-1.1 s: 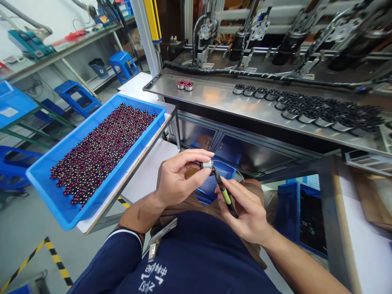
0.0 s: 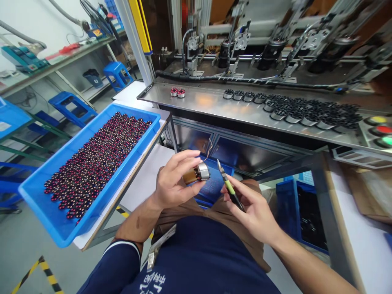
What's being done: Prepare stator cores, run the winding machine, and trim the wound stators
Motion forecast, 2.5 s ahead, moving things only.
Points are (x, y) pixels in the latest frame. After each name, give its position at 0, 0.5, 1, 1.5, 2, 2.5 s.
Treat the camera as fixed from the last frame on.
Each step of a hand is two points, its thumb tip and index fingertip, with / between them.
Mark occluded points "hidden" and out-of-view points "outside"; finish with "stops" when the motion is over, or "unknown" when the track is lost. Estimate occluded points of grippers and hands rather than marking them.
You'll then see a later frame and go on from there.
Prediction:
green and black cutting pliers: (228, 185) (233, 204) (227, 200) (224, 199) (225, 199) (238, 191)
left hand: (203, 182)/(201, 160) (203, 181)/(207, 170) (200, 184)/(196, 170) (199, 185)/(195, 168) (198, 183)/(196, 167) (193, 178)/(200, 172)
right hand: (226, 197)/(221, 172) (242, 231)/(224, 195) (232, 225)/(213, 192) (228, 222)/(212, 191) (227, 219)/(212, 191) (235, 208)/(226, 179)

